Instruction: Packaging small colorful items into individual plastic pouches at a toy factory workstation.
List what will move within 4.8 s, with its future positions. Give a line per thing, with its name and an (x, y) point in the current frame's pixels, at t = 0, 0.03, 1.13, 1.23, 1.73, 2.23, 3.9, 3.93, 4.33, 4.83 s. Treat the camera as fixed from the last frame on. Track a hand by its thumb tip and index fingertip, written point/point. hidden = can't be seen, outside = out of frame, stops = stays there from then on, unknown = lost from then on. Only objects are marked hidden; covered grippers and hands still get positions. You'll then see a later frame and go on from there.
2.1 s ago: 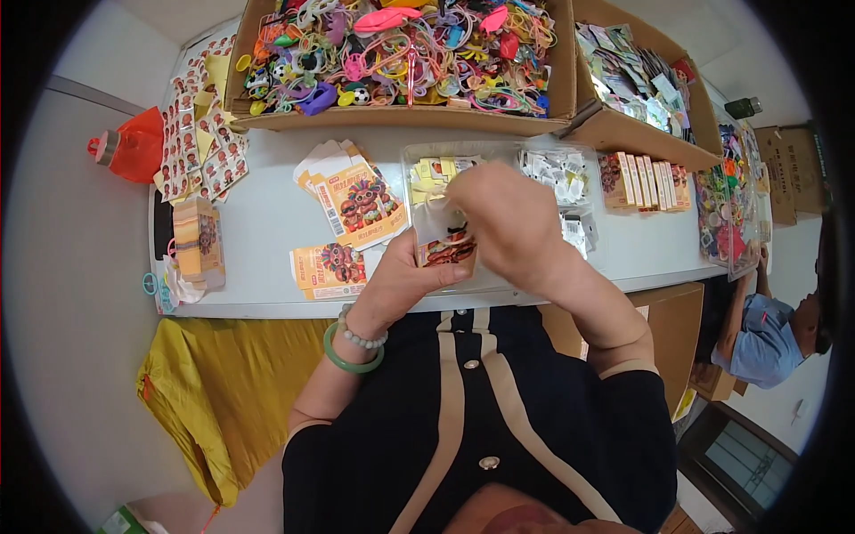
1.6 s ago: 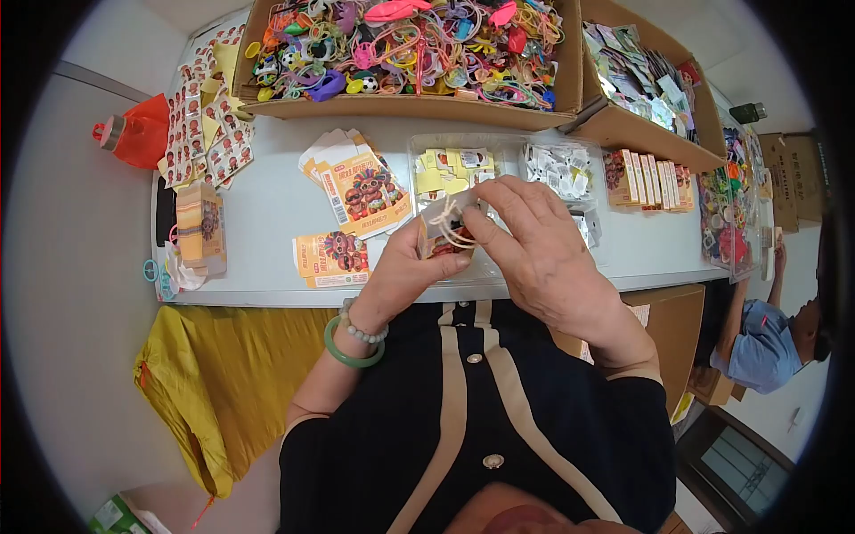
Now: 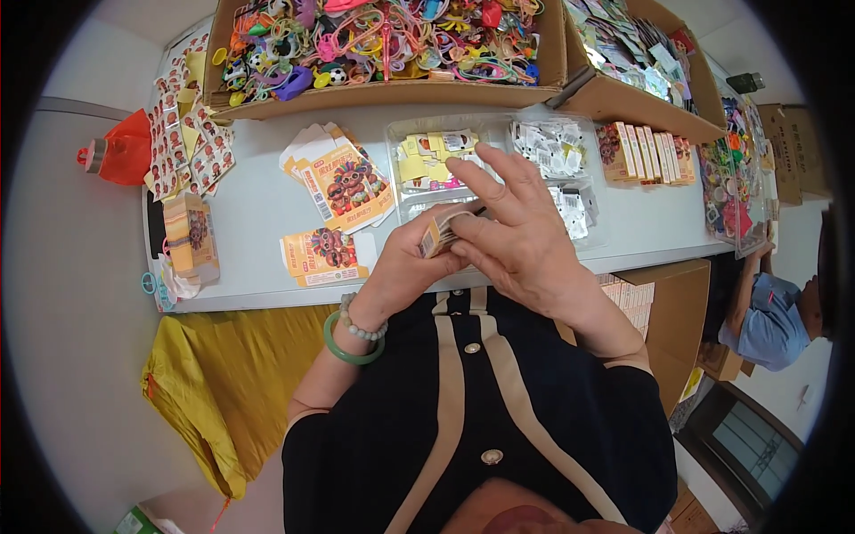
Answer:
orange printed toy carton: (444, 232) (444, 232) (480, 286) (481, 288) (480, 304) (487, 305) (478, 306) (483, 304) (586, 184) (647, 153)
cream cord with green pendant: (452, 224) (453, 224) (479, 278) (480, 279) (478, 294) hidden hidden hidden hidden hidden
left hand: (469, 258)/(469, 211) (469, 260)/(470, 212) (471, 297)/(471, 261) (450, 282)/(460, 268) (467, 281)/(468, 284) (471, 286)/(479, 275) (471, 296)/(479, 271) (468, 294)/(476, 272) (474, 235)/(479, 212) (362, 219)/(337, 202)
right hand: (471, 250)/(467, 229) (471, 249)/(468, 228) (502, 264)/(499, 257) (503, 270)/(500, 261) (491, 281)/(480, 270) (504, 296)/(499, 280) (495, 294)/(489, 277) (493, 294)/(487, 277) (602, 208)/(610, 188) (633, 159)/(638, 153)

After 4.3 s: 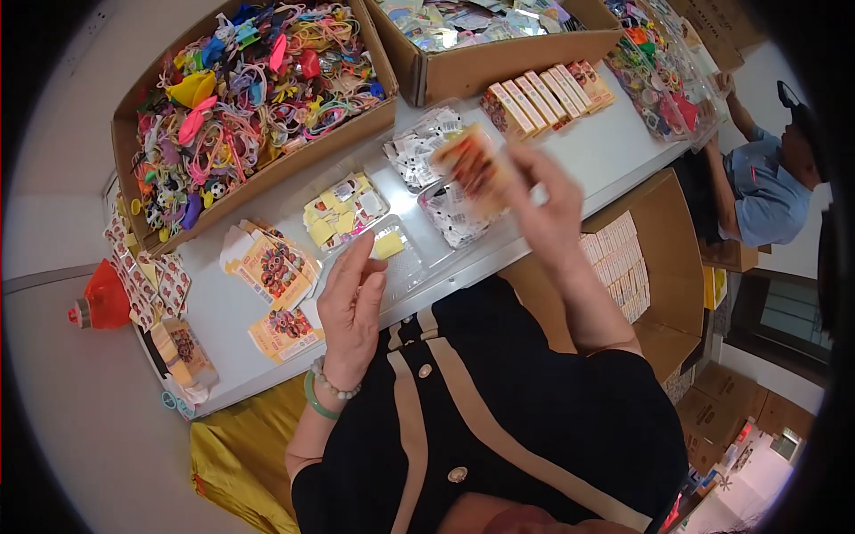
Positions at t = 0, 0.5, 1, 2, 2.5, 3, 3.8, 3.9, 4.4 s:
orange printed toy carton: (474, 168) (541, 98) hidden hidden hidden hidden hidden hidden hidden
orange printed toy carton: (277, 267) (277, 267) (276, 268) (362, 321) (370, 306) (376, 273) (388, 307) (389, 309) (401, 314)
left hand: (378, 271)/(377, 247) (297, 290)/(271, 285) (271, 281)/(242, 283) (377, 326)/(386, 267) (329, 293)/(388, 268) (362, 268)/(366, 250) (371, 311)/(345, 285) (372, 313)/(347, 286) (390, 310)/(386, 288)
right hand: (500, 183)/(502, 158) (528, 112)/(532, 103) (476, 150)/(472, 140) (402, 316)/(399, 309) (402, 276)/(378, 256) (388, 243)/(374, 221) (406, 288)/(392, 249) (409, 288)/(398, 256) (422, 300)/(417, 287)

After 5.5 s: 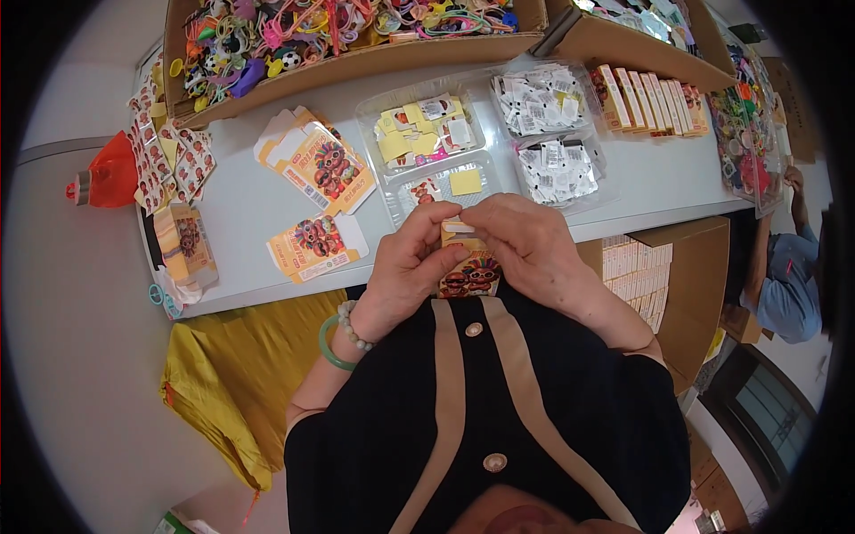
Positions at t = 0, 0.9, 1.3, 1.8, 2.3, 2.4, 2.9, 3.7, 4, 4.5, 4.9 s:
orange printed toy carton: (469, 263) (475, 264) (474, 264) (467, 260) (449, 239) (451, 257) (422, 202) (418, 186) (424, 196) (449, 194) (447, 216)
pink foil card packet: hidden hidden hidden hidden hidden hidden hidden (614, 26) (628, 27) (471, 156) (444, 209)
left hand: (463, 250)/(459, 211) (467, 254)/(470, 222) (466, 252)/(471, 221) (454, 246)/(460, 222) (412, 200)/(421, 188) (409, 197)/(422, 186) (450, 233)/(451, 166) (444, 211)/(434, 159) (450, 220)/(439, 172) (473, 221)/(469, 181) (474, 248)/(476, 206)
right hand: (485, 233)/(471, 220) (513, 241)/(480, 227) (509, 240)/(476, 228) (504, 247)/(482, 224) (500, 224)/(480, 202) (485, 236)/(466, 219) (502, 172)/(501, 151) (633, 18)/(623, 6) (650, 38)/(645, 13) (528, 145)/(507, 126) (490, 205)/(461, 188)

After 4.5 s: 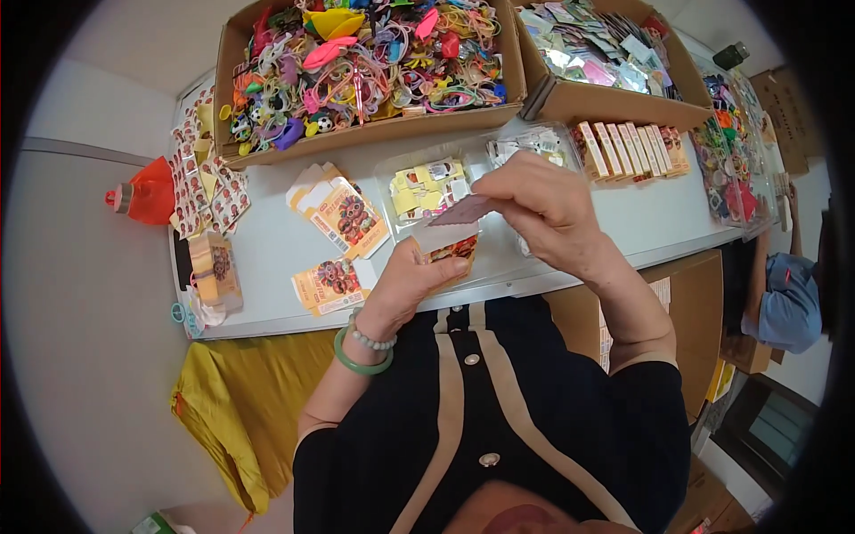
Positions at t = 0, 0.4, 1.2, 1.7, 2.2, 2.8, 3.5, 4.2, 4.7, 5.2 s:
orange printed toy carton: (449, 243) (446, 261) (420, 236) (441, 250) (446, 249) (448, 246) (453, 258) (389, 238) (414, 245) (432, 259)
pink foil card packet: (464, 211) (443, 254) (416, 244) (438, 258) (443, 257) (444, 255) hidden hidden hidden hidden
small white sachet: hidden hidden (536, 213) (540, 204) (540, 205) (581, 190) (460, 246) (383, 237) (415, 245) hidden
left hand: (467, 265)/(467, 233) (467, 287)/(471, 254) (445, 262)/(436, 222) (461, 280)/(457, 236) (468, 275)/(466, 241) (469, 272)/(463, 234) (479, 284)/(474, 233) (414, 263)/(401, 215) (439, 270)/(429, 225) (460, 285)/(460, 238)
right hand: (506, 200)/(487, 186) (478, 250)/(454, 235) (547, 219)/(548, 217) (552, 209)/(556, 205) (553, 210)/(551, 206) (583, 197)/(577, 192) (485, 249)/(485, 241) (471, 236)/(467, 228) (489, 224)/(482, 214) (472, 262)/(447, 245)

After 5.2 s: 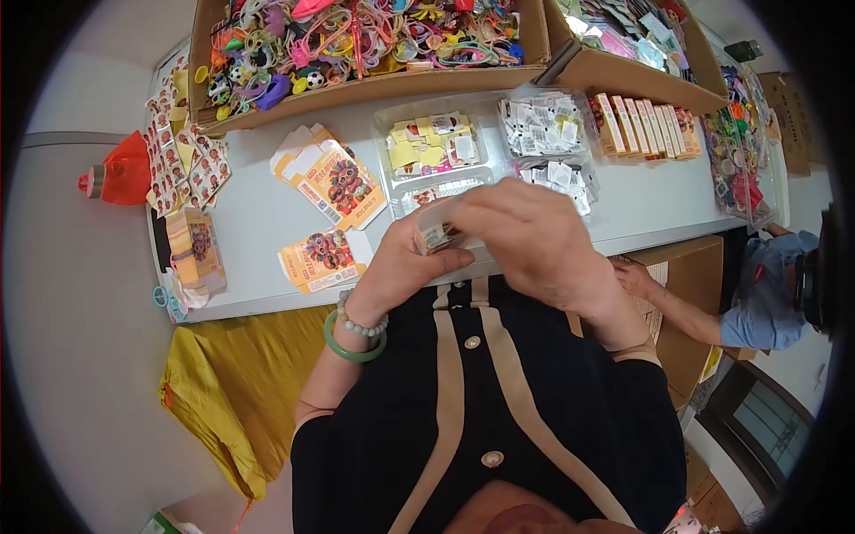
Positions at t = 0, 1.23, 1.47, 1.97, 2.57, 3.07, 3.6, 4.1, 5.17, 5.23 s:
orange printed toy carton: (438, 228) (454, 279) (397, 213) (393, 185) (424, 222) (435, 226) (437, 228) (438, 207) (427, 188) (429, 190)
green cord toy: hidden hidden hidden (505, 22) (426, 222) (418, 223) (438, 234) (442, 209) (429, 185) (433, 187)
salmon pink cord toy: hidden hidden hidden hidden hidden hidden hidden (493, 35) (493, 47) (476, 71)
left hand: (470, 258)/(469, 206) (467, 316)/(482, 262) (431, 251)/(421, 188) (425, 220)/(412, 169) (454, 267)/(460, 207) (460, 270)/(472, 215) (463, 255)/(463, 191) (461, 247)/(453, 189) (450, 229)/(440, 183) (452, 229)/(442, 183)
right hand: (487, 234)/(462, 216) (480, 268)/(468, 257) (492, 62)/(489, 52) (505, 19)/(498, 15) (465, 217)/(437, 202) (479, 253)/(438, 217) (479, 249)/(449, 227) (523, 47)/(507, 38) (509, 29)/(501, 30) (503, 44)/(497, 46)

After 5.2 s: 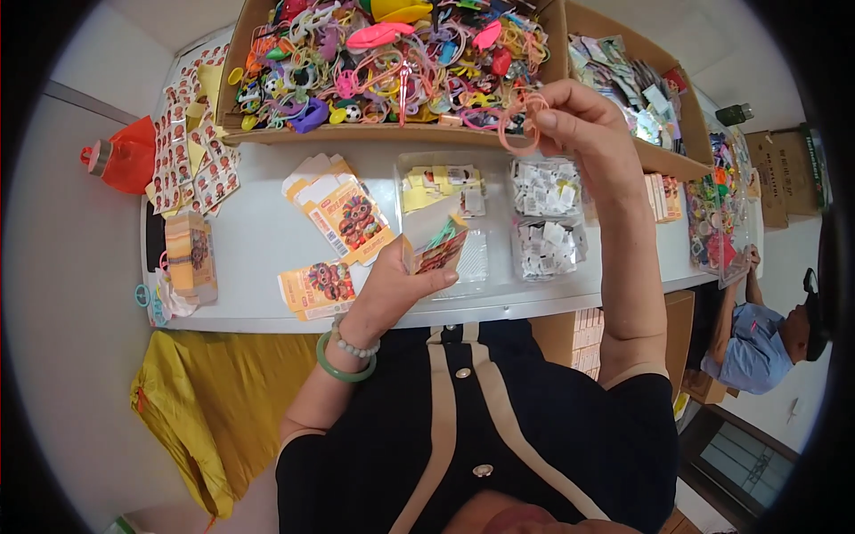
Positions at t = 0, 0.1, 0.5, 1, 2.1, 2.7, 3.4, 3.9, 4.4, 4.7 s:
orange printed toy carton: (436, 240) (437, 243) (431, 258) (442, 267) (467, 371) (471, 410) (463, 401) (454, 389) (470, 377) (567, 273)
salmon pink cord toy: (521, 123) (506, 145) (427, 246) hidden hidden hidden hidden hidden hidden hidden
left hand: (454, 281)/(447, 237) (456, 281)/(449, 236) (461, 293)/(459, 246) (465, 305)/(463, 252) (458, 366)/(466, 357) (456, 392)/(461, 385) (457, 386)/(458, 370) (441, 374)/(446, 362) (452, 370)/(457, 350) (510, 298)/(512, 270)
right hand: (539, 109)/(530, 108) (534, 125)/(527, 124) (476, 245)/(463, 235) (475, 299)/(456, 285) (486, 355)/(484, 352) (493, 418)/(481, 392) (476, 391)/(471, 378) (468, 383)/(463, 368) (478, 369)/(472, 353) (579, 288)/(600, 258)

